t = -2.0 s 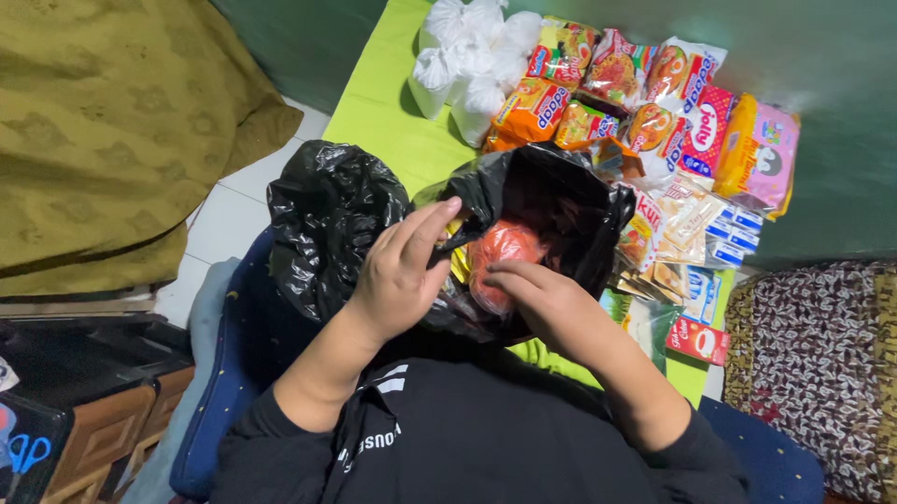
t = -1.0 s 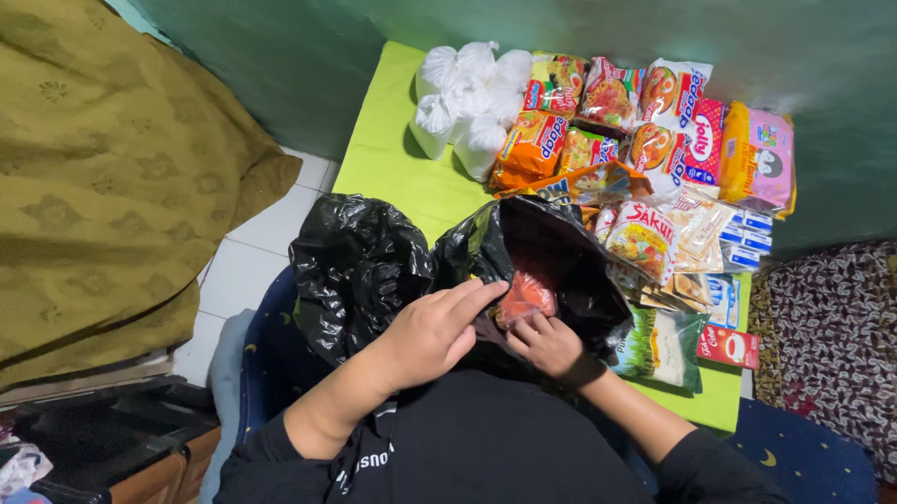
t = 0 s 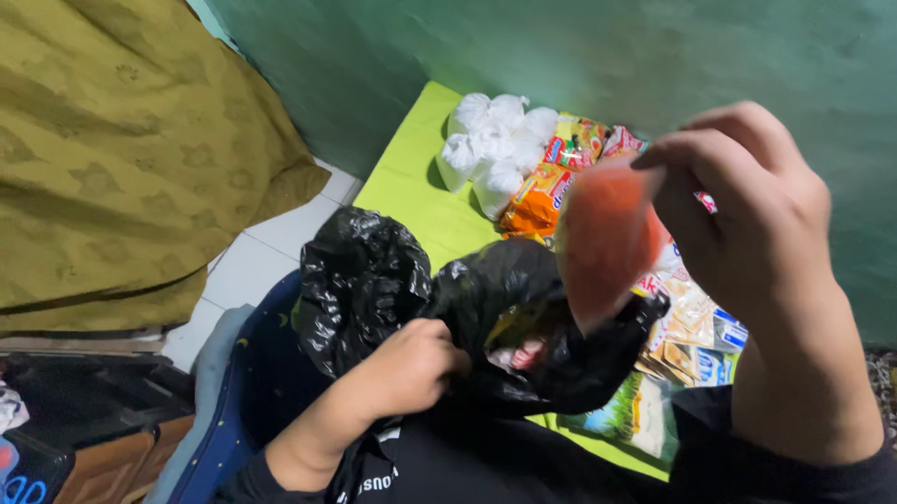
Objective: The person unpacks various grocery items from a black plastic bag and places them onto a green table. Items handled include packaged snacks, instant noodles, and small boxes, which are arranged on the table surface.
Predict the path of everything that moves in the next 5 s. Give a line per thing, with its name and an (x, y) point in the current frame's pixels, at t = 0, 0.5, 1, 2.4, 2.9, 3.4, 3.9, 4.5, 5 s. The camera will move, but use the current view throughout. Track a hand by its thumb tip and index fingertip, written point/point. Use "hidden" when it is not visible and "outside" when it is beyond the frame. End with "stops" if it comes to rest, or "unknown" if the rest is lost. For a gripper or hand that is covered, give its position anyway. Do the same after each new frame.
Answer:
black plastic grocery bag: (533, 329) (485, 302) (496, 313) (521, 322) (525, 326) (518, 308) (487, 306) (490, 306) (535, 309)
clear bag of orange crackers: (607, 238) (471, 193) (491, 211) (490, 221) stops
small clear bag of reddish-brown food: hidden hidden hidden hidden (547, 319) (487, 187) (452, 202) stops
left hand: (444, 381)/(463, 374) (427, 360)/(452, 352) (437, 343)/(464, 308) (496, 358)/(524, 315) (479, 343)/(501, 297) (460, 346)/(478, 303) (445, 336)/(463, 295) (452, 331)/(470, 290) (454, 329)/(474, 278)
right hand: (666, 171)/(656, 156) (487, 172)/(481, 171) (524, 199)/(512, 183) (561, 311)/(560, 305) (577, 320)/(593, 304) (515, 179)/(525, 155) (464, 182)/(471, 188) (468, 177)/(477, 170) (541, 348)/(526, 327)

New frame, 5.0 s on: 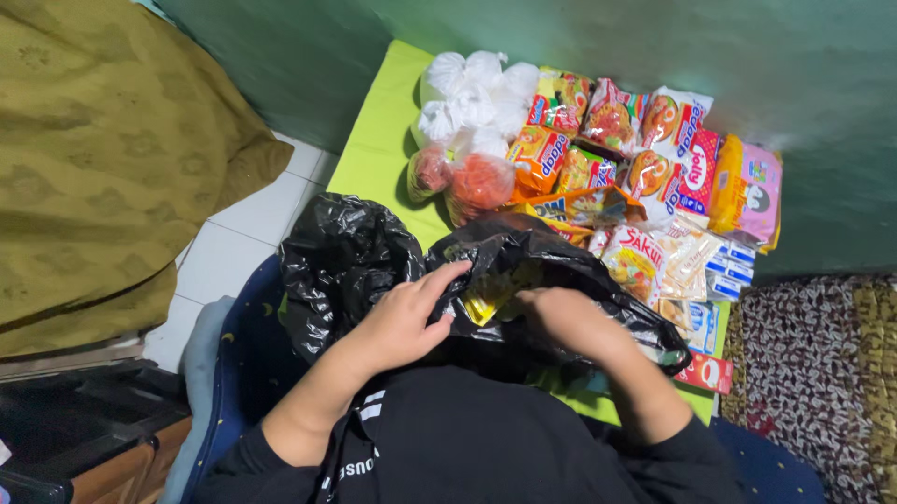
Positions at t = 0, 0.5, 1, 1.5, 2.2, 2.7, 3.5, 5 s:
black plastic grocery bag: (533, 287) (537, 300) (547, 303) (540, 306) (527, 299) (524, 303) (464, 275) (550, 306)
clear bag of multicolored crackers: hidden (539, 322) (533, 326) (527, 331) (537, 336) (451, 184) (391, 140) (395, 135)
left hand: (450, 318)/(464, 262) (471, 348)/(498, 290) (491, 340)/(516, 282) (491, 342)/(517, 283) (470, 343)/(493, 297) (457, 341)/(477, 297) (450, 331)/(468, 288) (476, 308)/(486, 244)
right hand: (539, 317)/(521, 296) (522, 390)/(556, 340) (544, 279)/(542, 254) (541, 271)/(537, 242) (578, 333)/(568, 319) (533, 148)/(512, 149) (415, 128)/(425, 128) (517, 251)/(527, 242)

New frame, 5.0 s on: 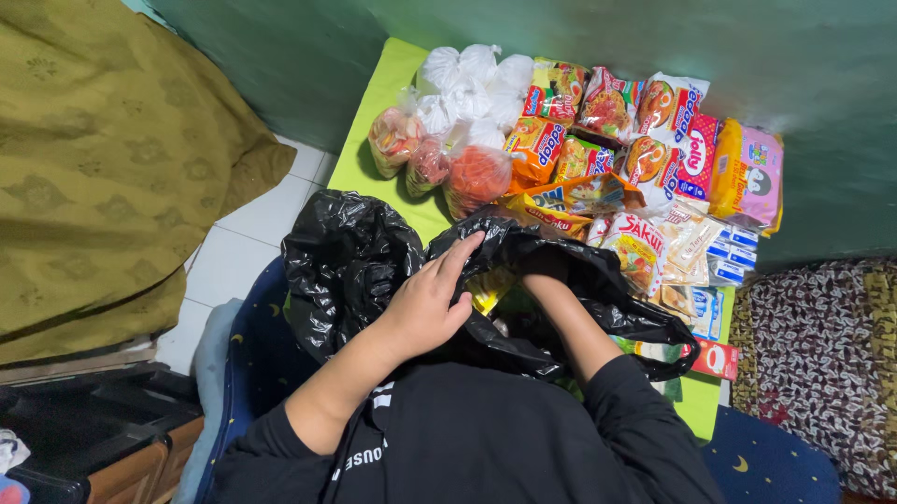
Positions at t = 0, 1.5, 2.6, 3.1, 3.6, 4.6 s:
black plastic grocery bag: (540, 291) (544, 306) (487, 277) (478, 278) (504, 275) (538, 300)
yellow Filma margarine sachet: (486, 294) hidden (407, 175) (405, 183) (421, 171) (421, 171)
left hand: (467, 297)/(474, 232) (466, 305)/(474, 243) (435, 318)/(454, 294) (436, 311)/(452, 285) (444, 281)/(452, 239) (480, 276)/(459, 210)
right hand: (514, 242)/(524, 233) (479, 285)/(494, 290) (420, 160)/(414, 145) (419, 167)/(411, 150) (492, 184)/(499, 184) (514, 266)/(521, 258)

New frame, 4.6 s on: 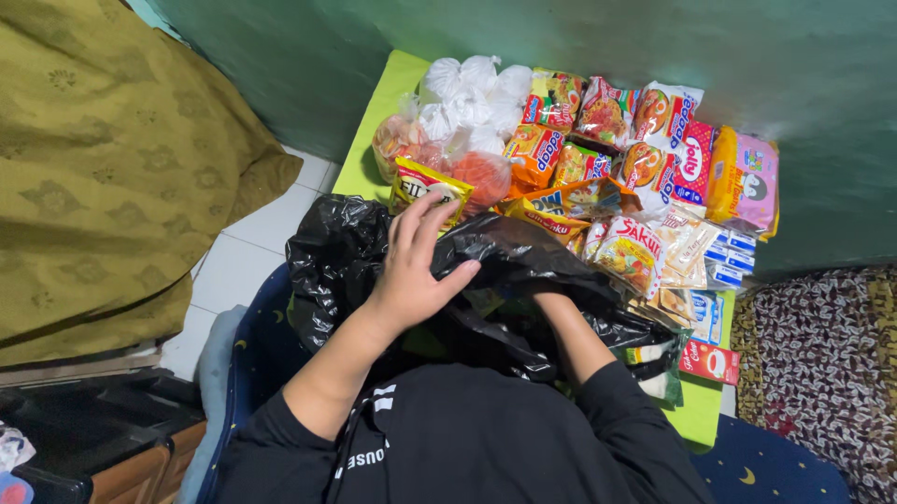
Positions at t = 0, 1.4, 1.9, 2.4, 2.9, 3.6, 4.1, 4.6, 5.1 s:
black plastic grocery bag: (533, 294) (496, 282) (496, 282) (496, 282) (496, 282) (523, 289) (522, 293) (524, 294) (540, 302)
left hand: (475, 266)/(454, 202) (396, 220)/(374, 170) (396, 267)/(392, 249) (413, 250)/(410, 213) (447, 254)/(444, 219) (468, 272)/(489, 252) (463, 250)/(483, 216) (473, 268)/(503, 235) (477, 259)/(501, 218)
right hand: (512, 270)/(519, 262) (433, 185)/(425, 175) (446, 183)/(444, 177) (457, 180)/(457, 177) (494, 218)/(494, 209) (553, 307)/(542, 289) (535, 283)/(537, 272) (526, 247)/(521, 239) (539, 278)/(551, 259)

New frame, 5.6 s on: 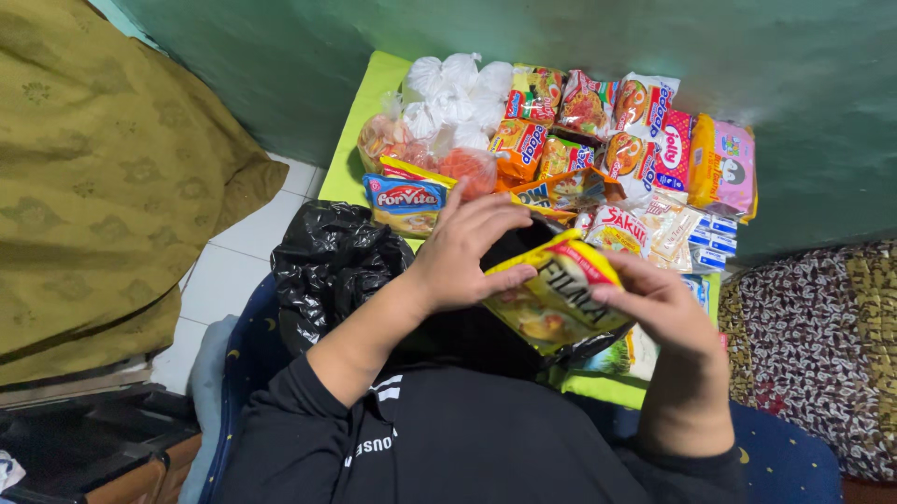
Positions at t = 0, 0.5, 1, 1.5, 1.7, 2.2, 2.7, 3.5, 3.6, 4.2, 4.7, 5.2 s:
black plastic grocery bag: (498, 315) (492, 279) (492, 279) (492, 279) (492, 279) (492, 279) (492, 279) (522, 286) (521, 285) (525, 288) (518, 294) (509, 296)
yellow Filma margarine sachet: (558, 294) (442, 179) (396, 155) (404, 198) (403, 204) stops
small silvery packet: hidden hidden hidden hidden hidden hidden hidden hidden hidden hidden (595, 297) (519, 201)
left hand: (527, 274)/(521, 225) (415, 170)/(410, 129) (372, 150)/(368, 119) (385, 195)/(385, 174) (381, 198)/(361, 171) (388, 196)/(379, 167) (369, 196)/(356, 162) (448, 248)/(469, 216) (452, 251)/(474, 224) (461, 246)/(481, 216) (469, 300)/(477, 277) (467, 317)/(472, 319)
right hand: (597, 295)/(582, 260) (476, 190)/(472, 148) (420, 160)/(418, 140) (422, 198)/(428, 183) (421, 204)/(431, 185) (431, 197)/(438, 183) (535, 242)/(533, 227) (517, 271)/(520, 252) (516, 265)/(523, 255) (516, 284)/(521, 275) (649, 299)/(644, 285) (543, 197)/(547, 187)

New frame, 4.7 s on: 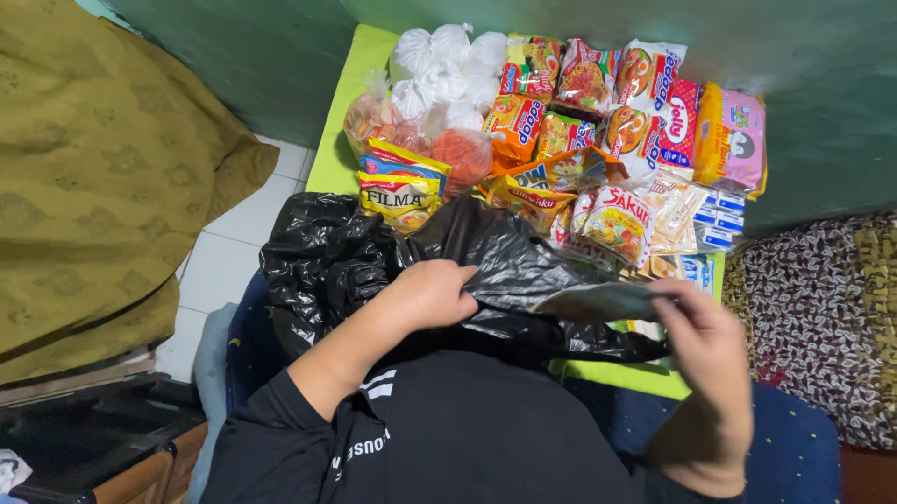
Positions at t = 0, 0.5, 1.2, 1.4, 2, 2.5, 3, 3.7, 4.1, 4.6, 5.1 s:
small silvery packet: (596, 301) (517, 187) (490, 192) stops
left hand: (464, 298)/(472, 273) (462, 319)/(467, 319) (475, 277)/(473, 266) (472, 261)/(474, 250) (492, 253)/(498, 236) (496, 258)/(504, 242) (485, 264)/(493, 248) (437, 289)/(489, 230) (424, 296)/(483, 238) (438, 292)/(482, 239) (452, 299)/(490, 262)
right hand: (654, 299)/(649, 284) (543, 182)/(548, 170) (548, 204)/(547, 190) (556, 280)/(554, 263) (507, 340)/(536, 314) (522, 283)/(515, 263) (463, 385)/(446, 363) (457, 350)/(449, 342) (504, 315)/(501, 294) (508, 321)/(518, 301) (486, 312)/(489, 286)

